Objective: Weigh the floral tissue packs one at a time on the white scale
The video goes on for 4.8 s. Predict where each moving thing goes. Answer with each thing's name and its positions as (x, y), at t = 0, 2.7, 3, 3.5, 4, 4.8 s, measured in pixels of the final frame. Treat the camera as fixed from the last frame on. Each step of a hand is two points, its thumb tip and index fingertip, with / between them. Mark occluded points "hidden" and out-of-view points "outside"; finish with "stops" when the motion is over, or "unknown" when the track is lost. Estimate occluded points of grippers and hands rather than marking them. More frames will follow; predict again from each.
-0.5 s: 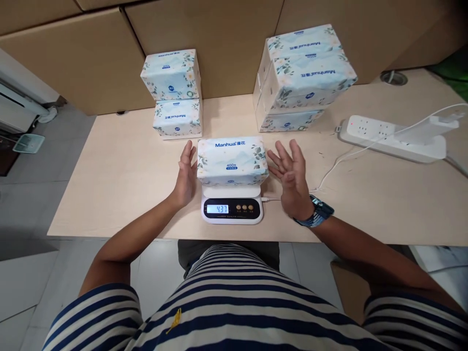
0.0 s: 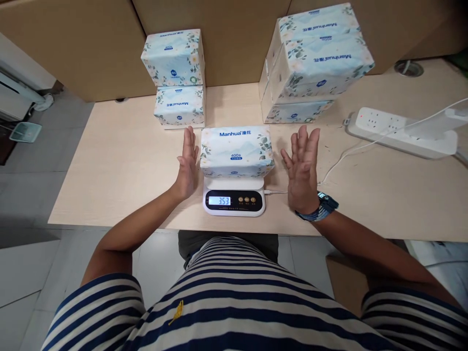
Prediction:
floral tissue pack: (236, 151) (172, 93) (166, 84) (161, 80) stops
floral tissue pack: (323, 63) (323, 63) (323, 63) (323, 63) (323, 63) (247, 119)
left hand: (173, 155)/(192, 122) (122, 68)/(154, 71) (112, 65)/(151, 78) (154, 114)/(124, 67) (286, 52)/(265, 49) (189, 165)/(212, 113)
right hand: (302, 167)/(316, 125) (190, 113)/(191, 73) (187, 110)/(188, 89) (204, 133)/(224, 69) (419, 38)/(358, 15) (308, 178)/(285, 119)

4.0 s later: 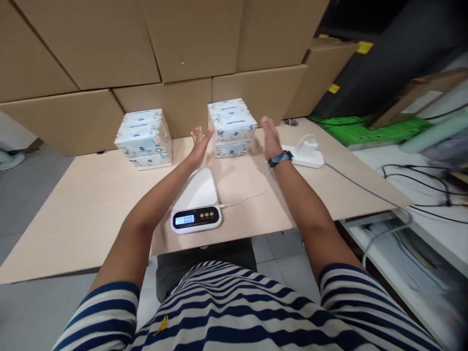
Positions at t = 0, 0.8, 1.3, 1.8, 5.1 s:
floral tissue pack: (234, 125) (191, 161) (197, 181) (197, 182) (192, 181)
left hand: (214, 126)/(207, 123) (155, 189)/(171, 159) (152, 177)/(169, 173) unknown
right hand: (263, 121)/(246, 109) (230, 189)/(216, 159) (224, 174)/(224, 186) (223, 181)/(224, 201) (235, 165)/(217, 168)

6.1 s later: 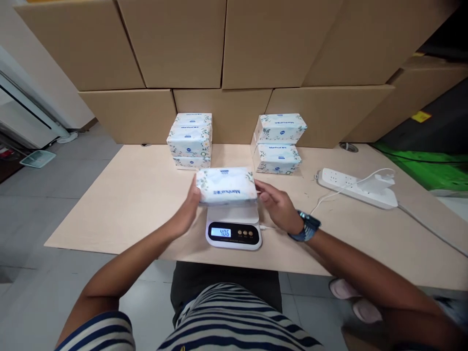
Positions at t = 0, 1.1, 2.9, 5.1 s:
floral tissue pack: (226, 185) (187, 174) (193, 171) (193, 171)
floral tissue pack: (278, 158) (278, 158) (293, 147) (239, 192)
left hand: (186, 182)/(204, 167) (184, 178)/(178, 164) (258, 145)/(267, 135) (202, 198)/(207, 177)
right hand: (259, 194)/(246, 180) (204, 176)/(213, 185) (344, 162)/(310, 158) (264, 203)/(271, 174)

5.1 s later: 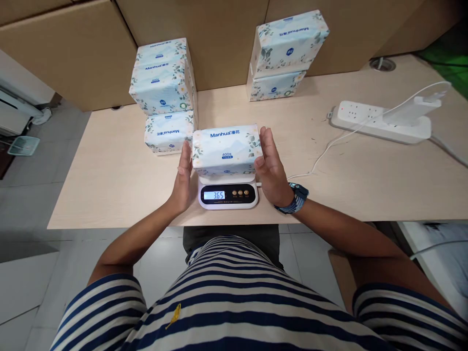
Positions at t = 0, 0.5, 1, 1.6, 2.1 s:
right hand: (254, 159)/(264, 121) (253, 159)/(259, 125) (258, 156)/(260, 124) (262, 153)/(275, 126) unknown

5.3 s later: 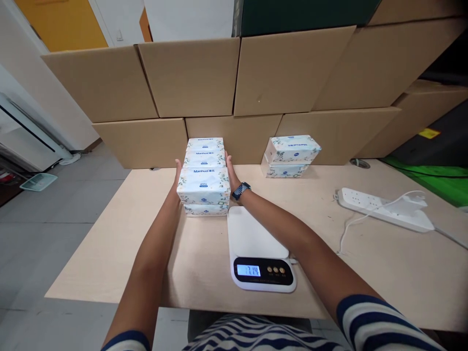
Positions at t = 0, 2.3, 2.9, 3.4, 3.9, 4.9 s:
floral tissue pack: (293, 149) (285, 214) (261, 220) (265, 224) stops
left hand: (176, 155)/(198, 154) (267, 310)/(252, 226) (227, 249)/(232, 216) (223, 245)/(230, 214) (223, 245)/(231, 215) (219, 255)/(235, 222)
right hand: (232, 151)/(221, 147) (322, 278)/(325, 190) (285, 245)/(282, 220) (284, 242)/(282, 214) (286, 240)/(284, 209) (302, 239)/(281, 210)

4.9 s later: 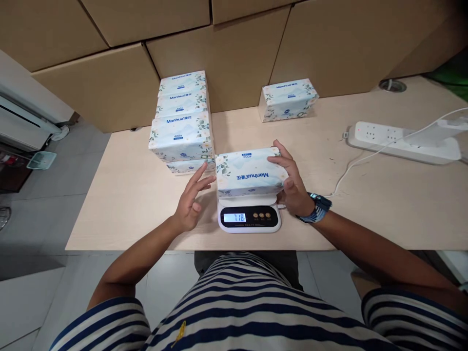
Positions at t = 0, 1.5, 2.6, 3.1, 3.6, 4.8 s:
floral tissue pack: (251, 173) (254, 170) (255, 169) (255, 169) (255, 169) (202, 193)
left hand: (195, 211)/(212, 177) (209, 205)/(219, 177) (188, 185)/(191, 163) (179, 180)/(182, 161) (174, 179)/(179, 160) (179, 257)/(150, 229)
right hand: (285, 186)/(266, 159) (277, 188)/(290, 143) (327, 167)/(306, 126) (320, 166)/(302, 130) (319, 168)/(302, 131) (224, 216)/(219, 177)

